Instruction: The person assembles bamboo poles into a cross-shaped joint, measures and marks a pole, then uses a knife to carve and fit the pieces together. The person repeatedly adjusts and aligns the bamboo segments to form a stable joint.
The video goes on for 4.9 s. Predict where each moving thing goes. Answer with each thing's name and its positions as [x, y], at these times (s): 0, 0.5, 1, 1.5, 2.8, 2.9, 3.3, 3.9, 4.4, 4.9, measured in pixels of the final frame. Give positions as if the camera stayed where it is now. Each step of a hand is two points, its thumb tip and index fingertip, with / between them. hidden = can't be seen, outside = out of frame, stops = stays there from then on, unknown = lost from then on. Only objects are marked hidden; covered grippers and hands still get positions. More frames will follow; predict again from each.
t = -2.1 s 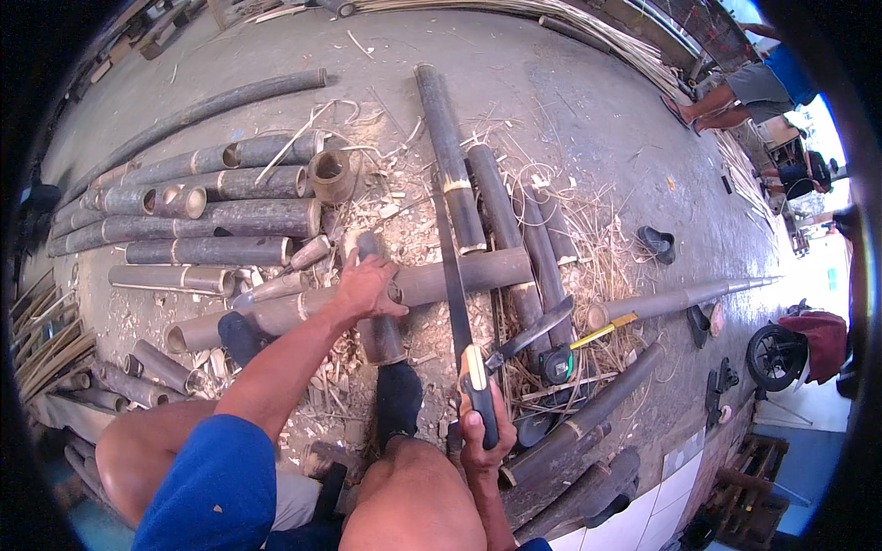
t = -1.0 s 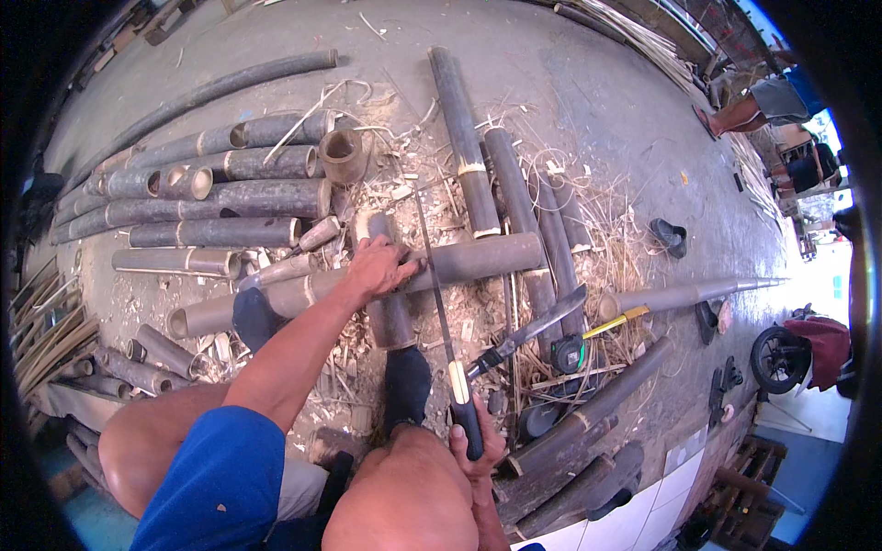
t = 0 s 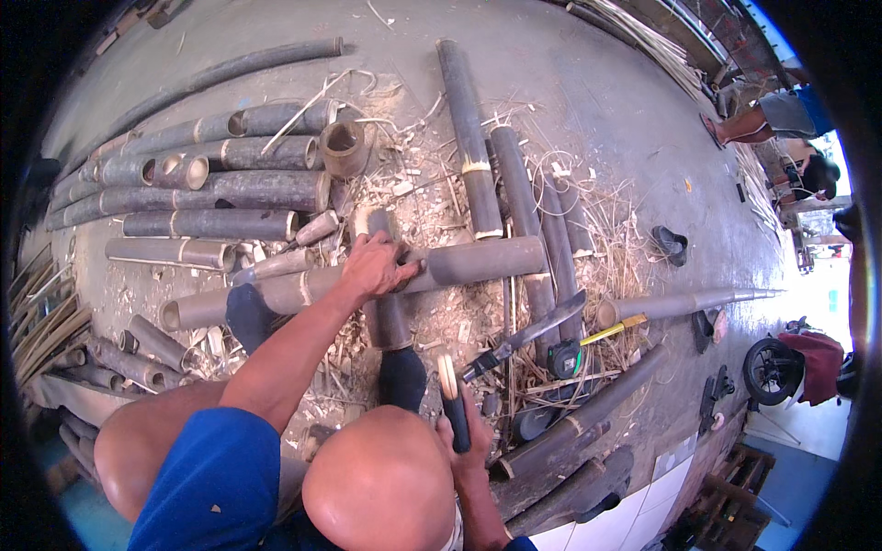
hand saw with black and cream handle: [440, 331] [442, 283] [449, 327] [452, 326] [436, 322] [437, 327] [432, 292] [433, 294] [435, 289] [431, 276]
left hand: [417, 270]/[399, 257] [417, 282]/[405, 251] [416, 296]/[407, 253] [415, 296]/[407, 247] [419, 264]/[400, 251] [418, 264]/[400, 251] [421, 264]/[401, 251] [418, 275]/[399, 253] [411, 299]/[399, 253] [412, 298]/[401, 252]
right hand: [434, 409]/[461, 373] [451, 371]/[473, 338] [452, 420]/[477, 389] [456, 414]/[478, 383] [438, 413]/[460, 381] [439, 417]/[461, 385] [435, 382]/[458, 348] [435, 382]/[459, 349] [435, 377]/[460, 344] [438, 364]/[458, 332]

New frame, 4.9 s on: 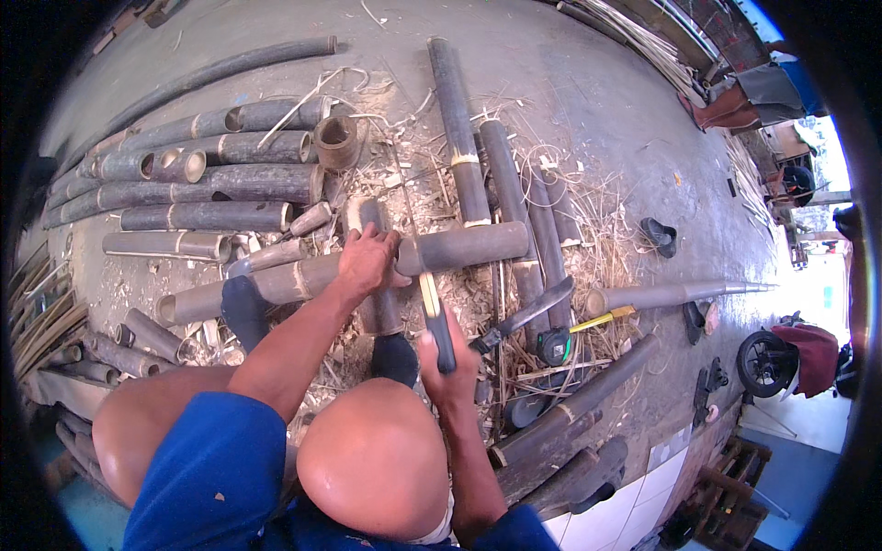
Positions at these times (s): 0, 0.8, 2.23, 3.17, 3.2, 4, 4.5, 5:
hand saw with black and cream handle: [420, 262] [423, 280] [423, 283] [427, 305] [424, 275] [434, 360] stops
right hand: [428, 348]/[447, 317] [424, 366]/[448, 330] [428, 364]/[446, 332] [434, 386]/[452, 352] [428, 364]/[447, 332] [436, 435]/[461, 398] stops

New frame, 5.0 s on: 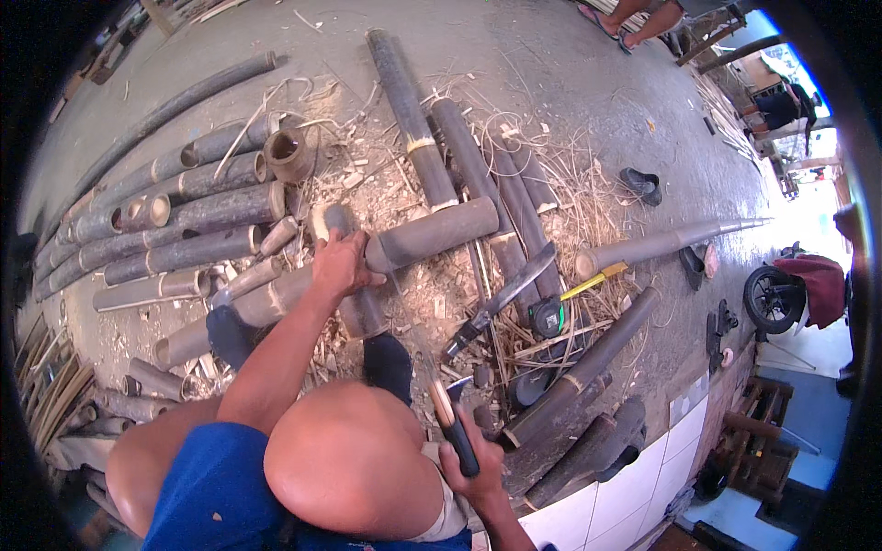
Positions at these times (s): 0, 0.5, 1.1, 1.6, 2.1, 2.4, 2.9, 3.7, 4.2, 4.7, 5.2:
hand saw with black and cream handle: [420, 353] [422, 359] [414, 337] [414, 339] [416, 344] [395, 291] [394, 289] [397, 296] [399, 298] [402, 306] [402, 308]
right hand: [434, 432]/[454, 389] [436, 435]/[455, 394] [425, 410]/[443, 370] [427, 418]/[448, 376] [427, 423]/[449, 381] [408, 372]/[428, 333] [407, 368]/[426, 331] [409, 374]/[430, 335] [413, 379]/[431, 340] [416, 383]/[433, 345] [417, 385]/[435, 348]

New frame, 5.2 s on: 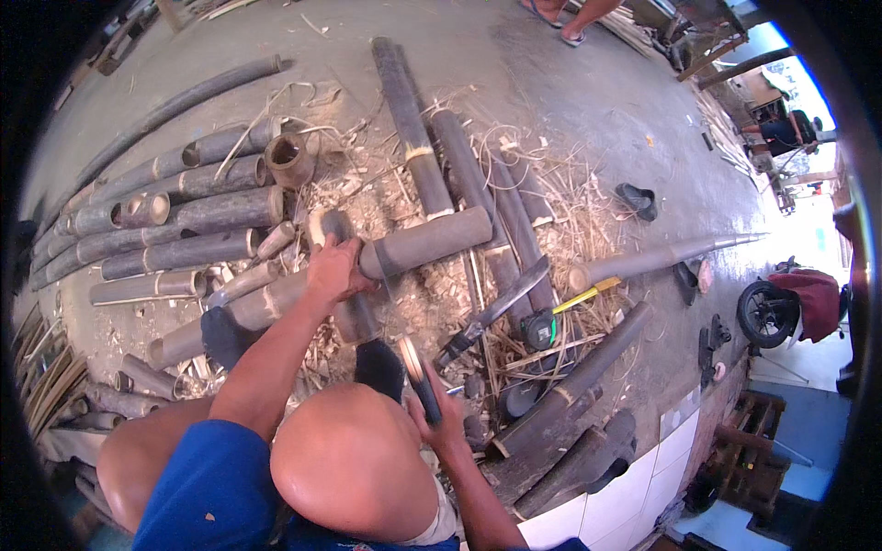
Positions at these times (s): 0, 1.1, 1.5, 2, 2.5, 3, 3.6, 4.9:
hand saw with black and cream handle: [395, 317] [406, 338] [381, 266] [379, 257] [374, 247] [376, 251] [382, 271] [409, 351]
right hand: [408, 393]/[427, 357] [416, 416]/[434, 380] [391, 343]/[410, 310] [388, 331]/[406, 299] [384, 322]/[400, 291] [390, 331]/[406, 301] [388, 341]/[407, 310] [414, 421]/[434, 384]

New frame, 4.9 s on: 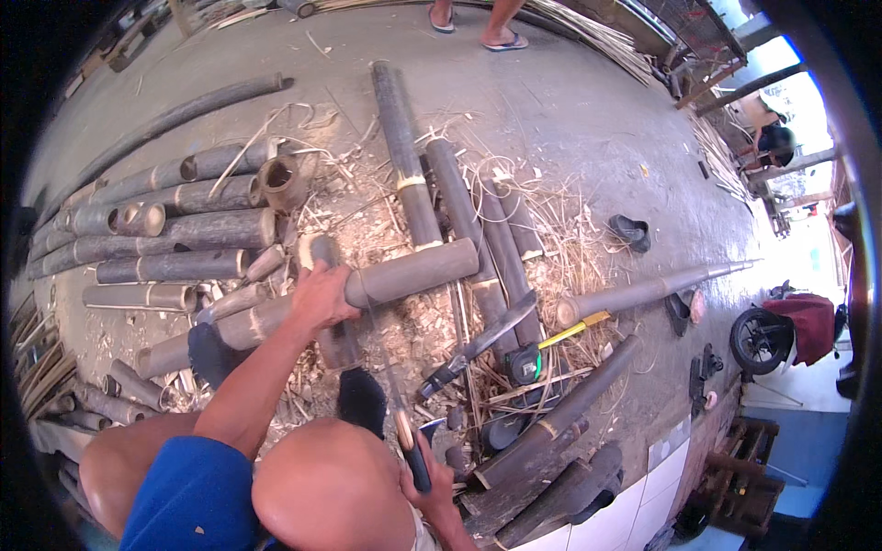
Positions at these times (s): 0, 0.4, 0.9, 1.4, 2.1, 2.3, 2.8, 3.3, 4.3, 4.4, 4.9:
hand saw with black and cream handle: [391, 382] [383, 356] [379, 332] [372, 311] [399, 396] [366, 288] [371, 302] [376, 324] [395, 381] [374, 314] [380, 337]
right hand: [393, 450]/[415, 415] [390, 430]/[409, 396] [387, 413]/[406, 381] [380, 391]/[399, 359] [406, 465]/[428, 435] [375, 363]/[393, 335] [380, 383]/[399, 354] [383, 400]/[403, 368] [400, 448]/[418, 415] [383, 394]/[400, 362] [386, 410]/[403, 378]

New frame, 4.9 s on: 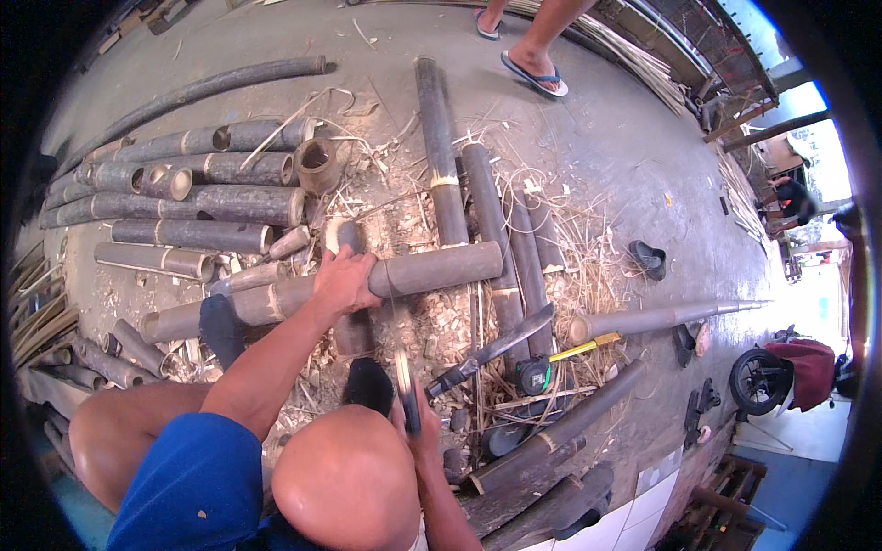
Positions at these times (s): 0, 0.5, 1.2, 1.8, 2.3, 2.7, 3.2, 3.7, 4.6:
hand saw with black and cream handle: [397, 331] [392, 355] [384, 276] [389, 295] [386, 281] [394, 332] [467, 378] [569, 425] [541, 418]
brown bamboo pole with carved hole: [322, 291] [324, 276] [327, 289] [325, 290] [324, 289] [325, 290] [268, 301] [264, 304] [267, 312]
left hand: [375, 307]/[369, 266] [360, 301]/[358, 259] [369, 305]/[363, 267] [372, 307]/[366, 268] [371, 306]/[366, 268] [373, 309]/[368, 267] [372, 306]/[369, 257] [222, 257]/[241, 201] [285, 339]/[282, 287]
right hand: [393, 403]/[414, 374] [384, 420]/[405, 391] [383, 351]/[404, 325] [387, 370]/[408, 344] [383, 356]/[404, 329] [391, 404]/[413, 376] [467, 471]/[485, 444] [525, 465]/[554, 457] [465, 371]/[504, 353]

